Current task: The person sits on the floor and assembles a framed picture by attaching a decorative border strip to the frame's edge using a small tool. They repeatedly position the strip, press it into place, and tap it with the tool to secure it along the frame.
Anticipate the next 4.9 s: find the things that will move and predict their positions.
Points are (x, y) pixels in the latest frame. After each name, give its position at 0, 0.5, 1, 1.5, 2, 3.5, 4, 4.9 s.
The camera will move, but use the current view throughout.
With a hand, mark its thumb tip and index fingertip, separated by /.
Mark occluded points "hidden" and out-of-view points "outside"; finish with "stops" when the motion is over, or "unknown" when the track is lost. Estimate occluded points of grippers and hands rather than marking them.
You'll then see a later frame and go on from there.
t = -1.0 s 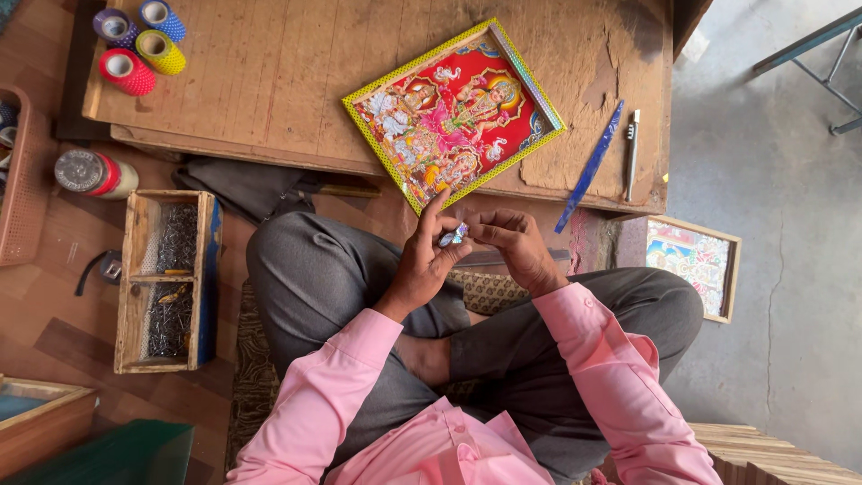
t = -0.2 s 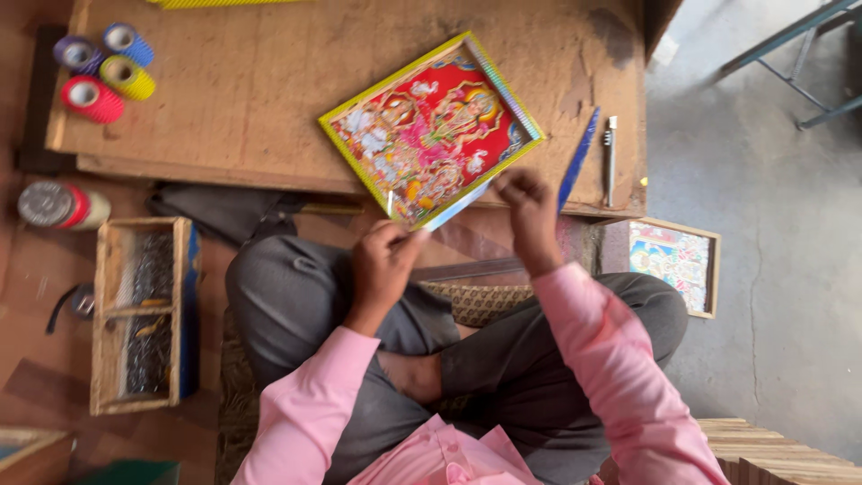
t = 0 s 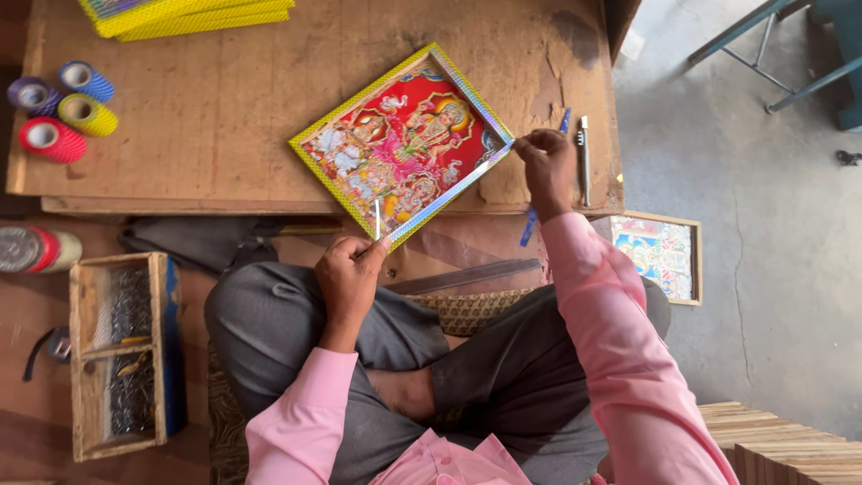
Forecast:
yellow-bordered framed deity picture: (401, 148) (401, 148) (401, 148) (401, 148) (404, 146) (412, 139) stops
long blue blade tool: (548, 175) (548, 175) (548, 175) (548, 175) (548, 175) (556, 169) (538, 158) (370, 202)
small roll of shiny silver tape: (379, 248) (376, 252) (377, 254) (366, 260) (374, 262) hidden hidden (400, 244)
left hand: (384, 239)/(369, 254) (384, 243)/(368, 268) (385, 245)/(369, 271) (386, 243)/(366, 247) (392, 245)/(374, 245) (399, 225)/(370, 211) (400, 224)/(371, 208) (393, 226)/(379, 210)
right hand: (517, 140)/(524, 143) (511, 146)/(512, 149) (511, 146)/(512, 150) (515, 145)/(522, 135) (519, 142)/(520, 136) (543, 189)/(564, 190) (529, 195)/(527, 192) (417, 237)/(412, 222)

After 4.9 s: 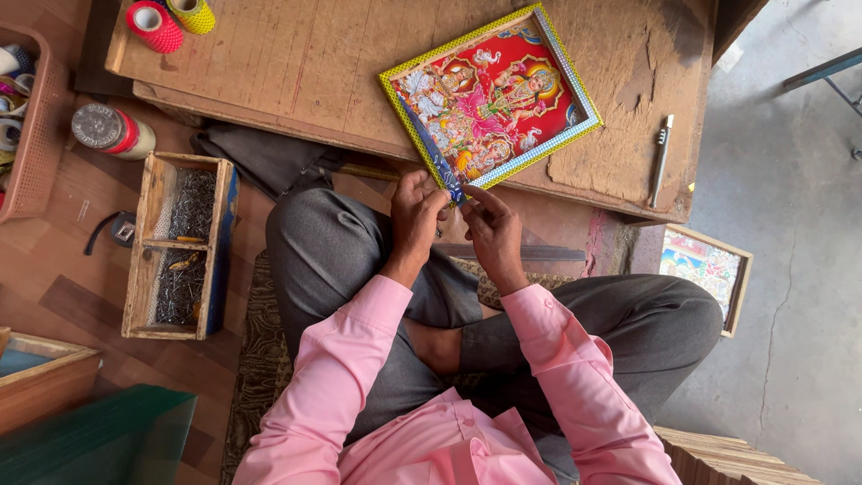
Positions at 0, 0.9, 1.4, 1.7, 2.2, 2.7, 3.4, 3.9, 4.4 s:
yellow-bordered framed deity picture: (490, 101) (489, 106) (488, 105) (481, 97) (467, 93) stops
long blue blade tool: (435, 156) (616, 170) stops
small roll of shiny silver tape: (446, 209) (421, 192) (432, 206) (439, 214) (450, 229) (463, 228) (466, 232) (469, 216) (438, 208)
left hand: (444, 189)/(432, 171) (412, 158)/(418, 163) (398, 70)/(384, 72) (388, 110)/(382, 140) (452, 214)/(444, 185) (490, 246)/(457, 177) (491, 244)/(466, 186) (472, 218)/(460, 226) (454, 200)/(430, 220)
right hand: (464, 205)/(463, 190) (600, 183)/(616, 176) (448, 188)/(444, 194) (489, 197)/(485, 191) (564, 151)/(568, 140) (495, 223)/(484, 215) (490, 228)/(482, 229) (498, 206)/(495, 206) (557, 149)/(557, 151)

